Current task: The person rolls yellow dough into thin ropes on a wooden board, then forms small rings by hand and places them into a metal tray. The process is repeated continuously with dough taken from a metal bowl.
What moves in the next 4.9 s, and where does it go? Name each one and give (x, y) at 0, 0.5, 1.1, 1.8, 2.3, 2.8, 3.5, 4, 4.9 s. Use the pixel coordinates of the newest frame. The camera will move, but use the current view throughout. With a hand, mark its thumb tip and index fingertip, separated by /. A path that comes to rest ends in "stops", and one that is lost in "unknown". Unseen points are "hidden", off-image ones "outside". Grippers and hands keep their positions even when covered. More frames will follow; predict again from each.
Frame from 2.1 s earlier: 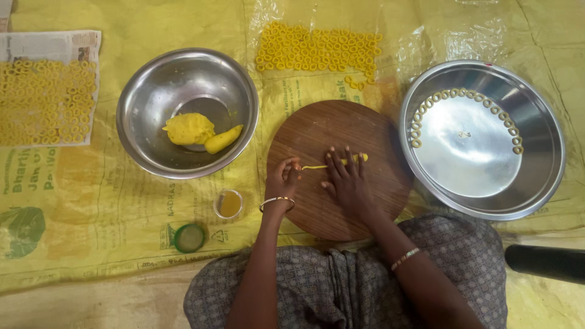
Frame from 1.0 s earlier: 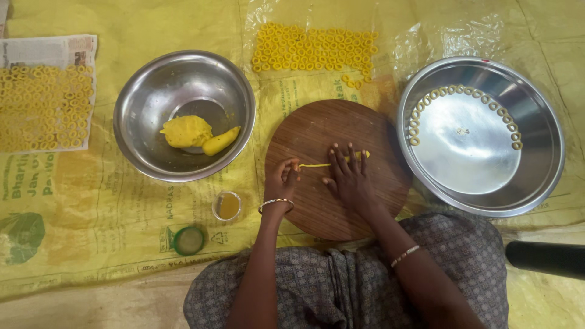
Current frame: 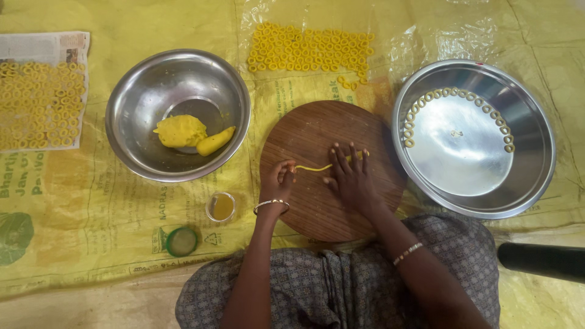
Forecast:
yellow dough rope: (340, 163) (341, 167) (341, 173) (342, 170) (344, 171) (345, 168) (347, 161) (347, 161) (348, 173)
right hand: (325, 179)/(333, 149) (328, 189)/(338, 160) (350, 190)/(353, 165) (334, 198)/(345, 169) (335, 202)/(350, 171) (340, 192)/(352, 163) (329, 182)/(336, 154) (327, 178)/(337, 151) (320, 202)/(330, 173)

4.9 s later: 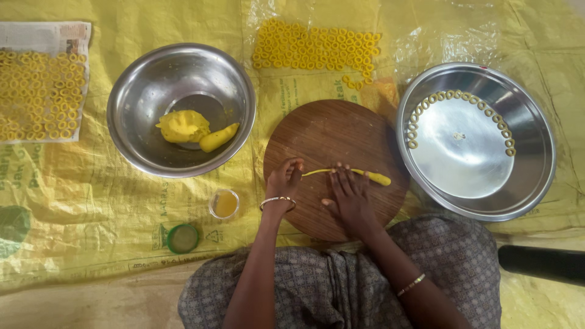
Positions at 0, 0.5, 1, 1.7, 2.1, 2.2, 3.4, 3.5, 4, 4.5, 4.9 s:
yellow dough rope: (353, 172) (352, 171) (354, 168) (357, 169) (358, 170) (358, 170) (365, 171) stops
left hand: (301, 166)/(301, 160) (301, 176)/(303, 165) (308, 172)/(310, 173) (317, 170)/(313, 176) (316, 173)/(314, 170) (316, 171)/(317, 171) (323, 175)/(320, 172) stops
right hand: (324, 200)/(334, 171) (371, 185)/(373, 166) (381, 176)/(374, 155) (323, 187)/(321, 183) (331, 181)/(326, 178) (333, 177)/(327, 175) (330, 178)/(330, 173) (329, 176)/(331, 172) (330, 178)/(329, 174) (333, 178)/(331, 174) (338, 180)/(334, 168)

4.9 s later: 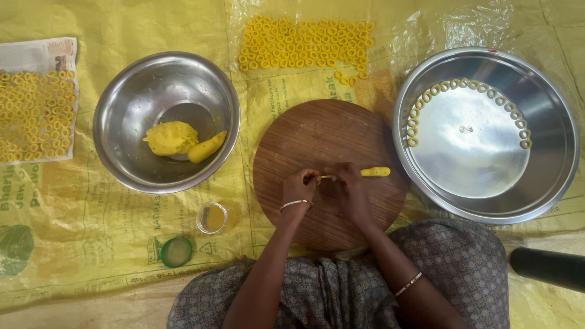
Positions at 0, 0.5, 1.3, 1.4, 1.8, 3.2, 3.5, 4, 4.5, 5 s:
yellow dough rope: (366, 172) (367, 171) (354, 172) (355, 171) (360, 169) (373, 168) (374, 168) (374, 168) (379, 168) (381, 168)
small yellow dough ring: (318, 180) (309, 178) (296, 175) stops
left hand: (320, 176)/(319, 173) (310, 178)/(312, 172) (291, 175)/(294, 169) (290, 178)/(294, 170) (286, 179)/(291, 167) (345, 170)/(342, 170) (349, 165)/(344, 169) (348, 166)/(349, 168) (351, 171)/(350, 170) (353, 169)/(352, 168)
right hand: (335, 183)/(330, 171) (321, 187)/(320, 176) (352, 183)/(349, 173) (358, 180)/(355, 172) (359, 185)/(352, 175) (348, 186)/(352, 177) (351, 183)/(350, 179) (359, 182)/(358, 172) (360, 180)/(360, 176) (360, 177)/(360, 171)

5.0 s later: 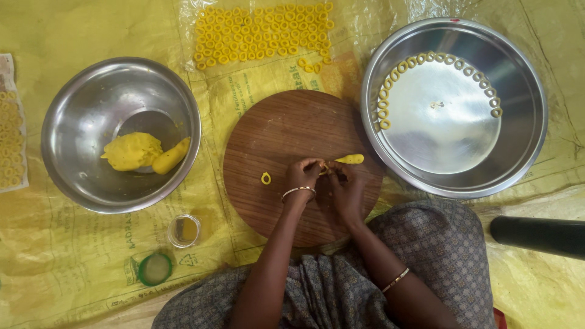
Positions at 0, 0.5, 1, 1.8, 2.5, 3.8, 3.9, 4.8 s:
small yellow dough ring: (324, 170) (324, 170) (318, 167) (310, 164) (279, 186) (294, 183) (295, 182) (404, 130)
left hand: (322, 163)/(321, 162) (323, 167)/(322, 163) (322, 167)/(319, 164) (308, 158)/(310, 153) (276, 181)/(278, 174) (285, 181)/(288, 176) (287, 181)/(290, 176) (292, 179)/(292, 173)
right hand: (329, 172)/(329, 165) (329, 172)/(328, 164) (333, 172)/(331, 163) (322, 173)/(323, 166) (294, 186)/(286, 175) (303, 185)/(297, 179) (303, 184)/(297, 180) (408, 129)/(408, 128)

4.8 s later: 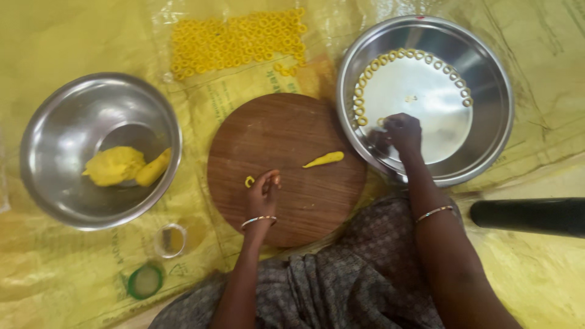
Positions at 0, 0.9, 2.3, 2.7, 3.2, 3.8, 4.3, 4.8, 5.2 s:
small yellow dough ring: (250, 182) (250, 182) (244, 179) (253, 176) (269, 171) (266, 170) (329, 131) (373, 137) (372, 134)
small yellow dough ring: (382, 122) (368, 129) (345, 124) stops
left hand: (277, 178)/(277, 172) (280, 179)/(280, 173) (238, 183)/(241, 173) (251, 176)/(249, 170) (269, 174)/(265, 166) (263, 171)/(264, 164) (275, 170)/(271, 161) stops
right hand: (385, 120)/(386, 120) (375, 128)/(373, 126) (301, 158)/(296, 150) (297, 165)/(289, 156) (281, 169)/(275, 166) (281, 168)/(275, 166) (339, 135)/(338, 129) (379, 136)/(378, 135) (382, 131)/(378, 130)

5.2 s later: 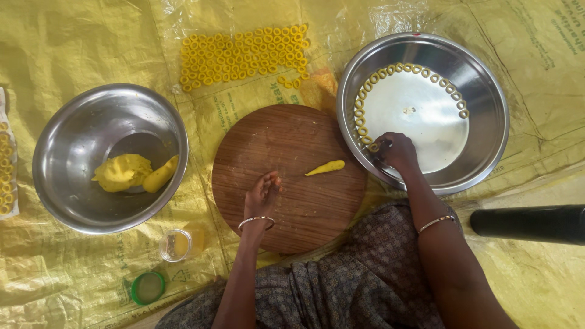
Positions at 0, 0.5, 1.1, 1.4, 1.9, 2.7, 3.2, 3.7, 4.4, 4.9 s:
yellow dough rope: (326, 167) (326, 167) (326, 167) (326, 167) (315, 176) (285, 165) (288, 174) (287, 177) (281, 180) (276, 179)
small yellow dough ring: (374, 147) (372, 148) (348, 141) stops
round steel tray with dough rings: (422, 114) (422, 114) (423, 116) (422, 119) (403, 128) stops
left hand: (280, 181)/(276, 173) (279, 181)/(276, 174) (277, 179)/(275, 172) (276, 176)/(273, 168) (260, 178)/(259, 169) (204, 190)/(205, 174) (202, 188)/(206, 174) (205, 187)/(210, 174) (211, 190)/(213, 175) (212, 189)/(215, 176)
right hand: (382, 144)/(378, 142) (381, 146)/(379, 144) (391, 190)/(394, 173) (366, 169)/(371, 161) (326, 180)/(321, 165) (264, 190)/(263, 161) (271, 207)/(267, 181) (308, 182)/(295, 165) (269, 185)/(274, 155) (257, 195)/(260, 161)

